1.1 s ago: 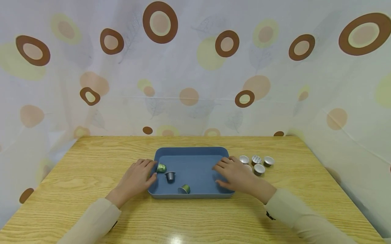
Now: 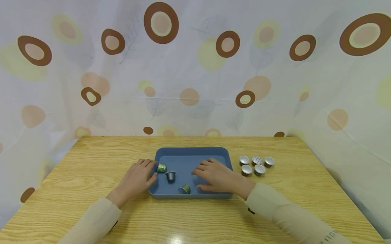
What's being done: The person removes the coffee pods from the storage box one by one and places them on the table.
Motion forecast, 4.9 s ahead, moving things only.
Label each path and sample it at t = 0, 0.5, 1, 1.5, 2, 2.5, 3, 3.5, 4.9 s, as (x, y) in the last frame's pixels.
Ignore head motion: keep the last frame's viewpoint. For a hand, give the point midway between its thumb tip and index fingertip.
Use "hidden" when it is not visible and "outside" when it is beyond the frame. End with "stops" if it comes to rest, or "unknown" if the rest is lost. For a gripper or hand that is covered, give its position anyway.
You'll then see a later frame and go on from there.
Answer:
olive green coffee pod: (185, 189) (185, 189) (185, 189) (185, 189) (185, 188) (184, 188) (183, 188) (184, 187) (192, 179)
right hand: (199, 179) (192, 183) (189, 185) (188, 188) (186, 190) (187, 188) (186, 189) (186, 188) (195, 177)

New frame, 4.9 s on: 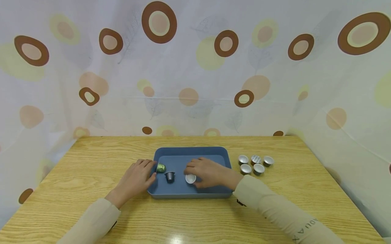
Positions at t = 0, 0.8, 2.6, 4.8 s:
olive green coffee pod: (191, 179) (204, 173) (237, 159) (272, 168)
right hand: (194, 177) (206, 173) (237, 158) (273, 167)

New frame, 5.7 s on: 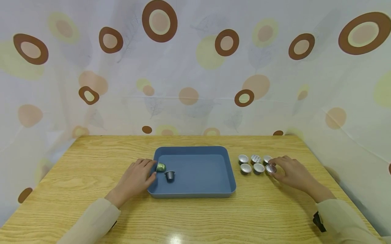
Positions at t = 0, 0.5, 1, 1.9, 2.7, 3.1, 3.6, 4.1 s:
right hand: (271, 168) (271, 168) (272, 165) (253, 164) (229, 166) (217, 169) (206, 172) (196, 172)

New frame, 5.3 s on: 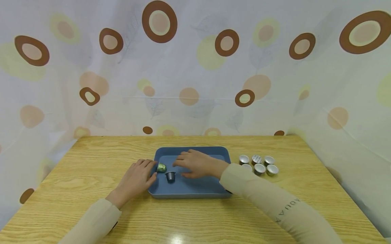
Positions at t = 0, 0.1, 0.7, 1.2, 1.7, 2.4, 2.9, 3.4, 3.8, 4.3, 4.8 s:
dark gray coffee pod: (170, 176) (170, 176) (170, 176) (170, 176) (172, 177) (173, 177) (174, 178) (175, 179) (177, 179) (181, 176) (188, 175)
right hand: (182, 169) (182, 170) (177, 173) (176, 174) (177, 174) (177, 174) (179, 174) (181, 176) (182, 177) (185, 176) (192, 175)

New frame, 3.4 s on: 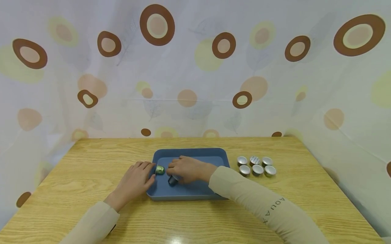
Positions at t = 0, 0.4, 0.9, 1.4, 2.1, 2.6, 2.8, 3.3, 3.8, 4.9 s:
dark gray coffee pod: (173, 180) (175, 180) (179, 178) (187, 177) (203, 173) (213, 169) (217, 169) (227, 165) (236, 169) (246, 180)
right hand: (179, 178) (181, 178) (183, 177) (191, 176) (204, 173) (214, 169) (219, 168) (228, 166) (238, 169) (246, 177)

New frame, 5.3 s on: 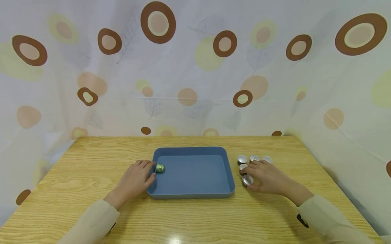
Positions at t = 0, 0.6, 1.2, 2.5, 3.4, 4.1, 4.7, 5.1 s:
right hand: (247, 177) (248, 177) (248, 177) (228, 166) (208, 161) (193, 161) (180, 161) (173, 162)

